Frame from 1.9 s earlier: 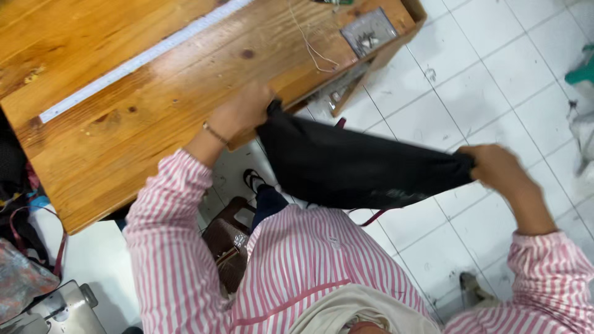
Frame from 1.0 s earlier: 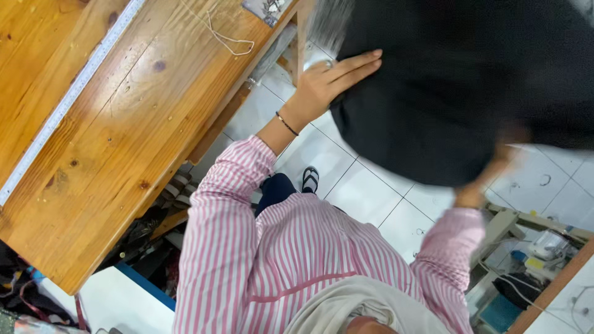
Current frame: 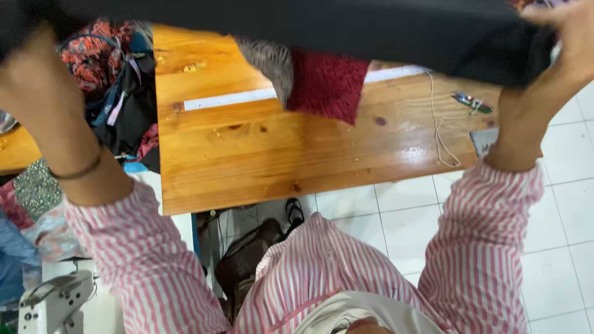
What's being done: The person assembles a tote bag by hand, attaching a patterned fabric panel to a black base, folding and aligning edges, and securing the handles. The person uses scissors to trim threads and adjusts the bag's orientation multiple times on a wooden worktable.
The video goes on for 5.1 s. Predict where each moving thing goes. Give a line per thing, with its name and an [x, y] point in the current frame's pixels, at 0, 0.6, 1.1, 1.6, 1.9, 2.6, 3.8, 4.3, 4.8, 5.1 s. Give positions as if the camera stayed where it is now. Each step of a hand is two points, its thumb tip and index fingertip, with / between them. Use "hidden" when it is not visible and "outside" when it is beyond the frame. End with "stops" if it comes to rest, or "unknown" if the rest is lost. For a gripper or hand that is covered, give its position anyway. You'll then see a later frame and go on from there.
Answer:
patchwork tote bag with black lining: [306, 42] [290, 106] [301, 119] [307, 128] [312, 131] [307, 122] [314, 95] [291, 109] [298, 100] [298, 100]
white drinking bottle: hidden hidden hidden hidden hidden hidden outside outside outside [197, 261]
left hand: [80, 26]/[53, 11] [259, 151]/[247, 126] [261, 190]/[251, 171] [224, 134]/[226, 132] [248, 73]/[246, 60] [217, 32]/[213, 51] [251, 116]/[234, 96] outside outside [206, 253]/[173, 266]
right hand: [518, 43]/[521, 32] [352, 136]/[359, 115] [365, 164]/[376, 144] [318, 157]/[313, 141] [350, 86]/[355, 64] [370, 10]/[381, 24] [333, 100]/[338, 78] [320, 96]/[326, 79] unknown

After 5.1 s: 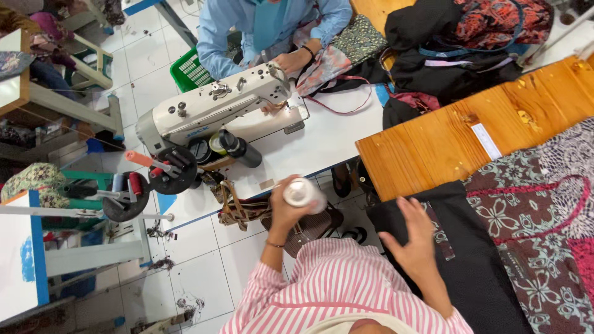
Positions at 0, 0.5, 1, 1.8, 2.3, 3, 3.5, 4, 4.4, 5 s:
patchwork tote bag with black lining: [501, 237] [501, 237] [501, 237] [501, 237] [501, 237] [501, 237] [501, 237] [501, 272] [497, 274] [497, 283]
white drinking bottle: [304, 196] [486, 255] outside outside outside outside outside hidden hidden hidden
left hand: [316, 206]/[299, 181] [478, 291]/[521, 256] [404, 211]/[401, 180] unknown
right hand: [389, 235]/[410, 206] [455, 270]/[490, 236] outside outside outside outside outside outside [458, 300]/[475, 301] [535, 267]/[517, 271]

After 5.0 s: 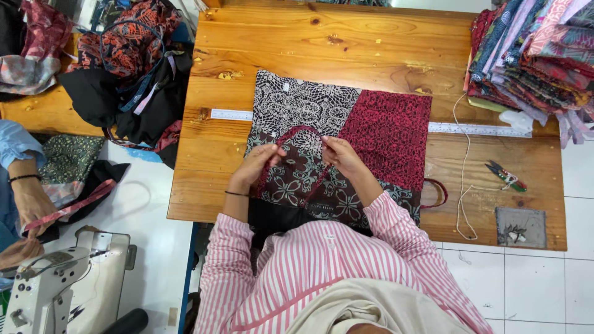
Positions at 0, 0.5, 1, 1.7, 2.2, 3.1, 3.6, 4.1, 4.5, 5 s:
patchwork tote bag with black lining: [334, 158] [337, 160] [317, 139] [320, 130] [320, 130] [336, 150] [339, 154] [338, 156] [340, 156] [338, 143]
left hand: [273, 139]/[277, 150] [261, 115]/[258, 111] [213, 185]/[214, 180] [115, 313]/outside [114, 306]/outside [238, 162]/[229, 153] [267, 154]/[259, 141] [263, 150]/[255, 136] [256, 155]/[257, 130] [267, 149]/[259, 114]
right hand: [322, 136]/[321, 148] [371, 133]/[368, 130] [350, 140]/[353, 133] [326, 150]/[331, 133] [328, 149]/[332, 131] [333, 157]/[337, 139] [336, 158]/[340, 142] [340, 160]/[339, 143] [339, 151]/[339, 141] [266, 133]/[258, 117]

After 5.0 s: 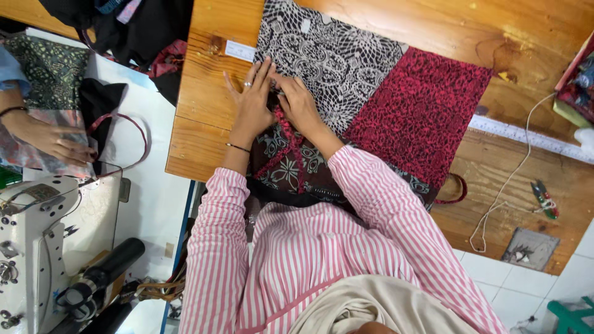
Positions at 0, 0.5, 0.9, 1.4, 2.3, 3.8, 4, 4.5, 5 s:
patchwork tote bag with black lining: [362, 116] [363, 107] [359, 109] [358, 105] [354, 104] [353, 109] stops
small white sticker: hidden hidden hidden hidden hidden [320, 80] [322, 15] outside outside
left hand: [277, 109]/[274, 65] [280, 108]/[272, 60] [282, 110]/[272, 59] [284, 112]/[280, 61] [284, 113]/[283, 62] [289, 106]/[280, 62] [300, 61]/[289, 32] [317, 54]/outside [318, 53]/outside
right hand: [279, 95]/[273, 73] [282, 95]/[273, 72] [283, 98]/[271, 69] [282, 86]/[279, 80] [279, 85]/[279, 81] [319, 78]/[317, 73] [324, 29]/[320, 7] [307, 21]/outside [306, 29]/outside

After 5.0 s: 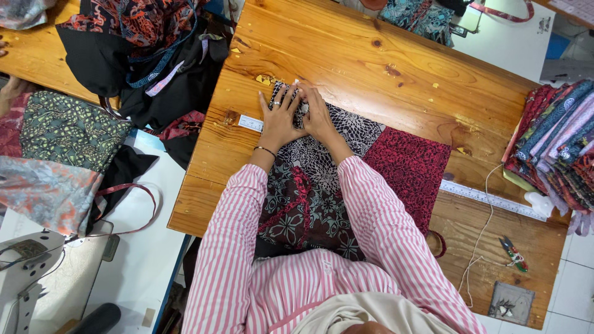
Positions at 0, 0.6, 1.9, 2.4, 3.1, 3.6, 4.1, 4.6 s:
patchwork tote bag with black lining: [348, 174] [346, 173] [342, 195] [343, 210] [343, 210] [340, 200] [342, 194] [347, 176]
left hand: [315, 130]/[305, 89] [318, 132]/[306, 90] [318, 138]/[305, 93] [311, 152]/[299, 111] [249, 153]/[234, 123] [314, 181]/[316, 168] [284, 215]/[277, 187] [304, 191]/[305, 185]
right hand: [307, 113]/[294, 78] [304, 99]/[300, 75] [386, 166]/[397, 151] [510, 327]/[530, 329] [504, 322]/[526, 332] [364, 229]/[369, 216] [357, 252]/[375, 230] [361, 206]/[374, 185]

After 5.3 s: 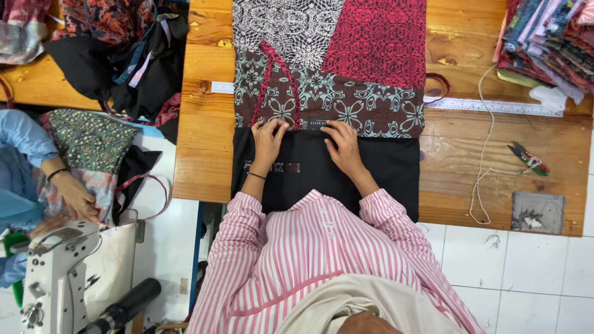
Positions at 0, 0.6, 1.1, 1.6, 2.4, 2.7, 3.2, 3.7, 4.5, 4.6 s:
green and red thread snips: [529, 159] [529, 159] [518, 150] [521, 141] [302, 130] [301, 131] [302, 128] [309, 132] [323, 139] [315, 140]
left hand: [286, 122]/[284, 126] [259, 128]/[258, 124] [290, 135]/[282, 124] [264, 146]/[258, 136] [295, 128]/[284, 127] [295, 130]/[285, 130] [295, 130]/[286, 131] [296, 128]/[286, 131] [294, 123]/[291, 125] [293, 123]/[291, 125]
right hand: [326, 139]/[324, 126] [425, 147]/[427, 140] [518, 142]/[540, 142] [515, 146]/[520, 142] [296, 132]/[312, 131] [293, 132]/[310, 132] [298, 133]/[315, 134] [302, 135]/[317, 139] [316, 142]/[328, 146] [310, 140]/[318, 151]

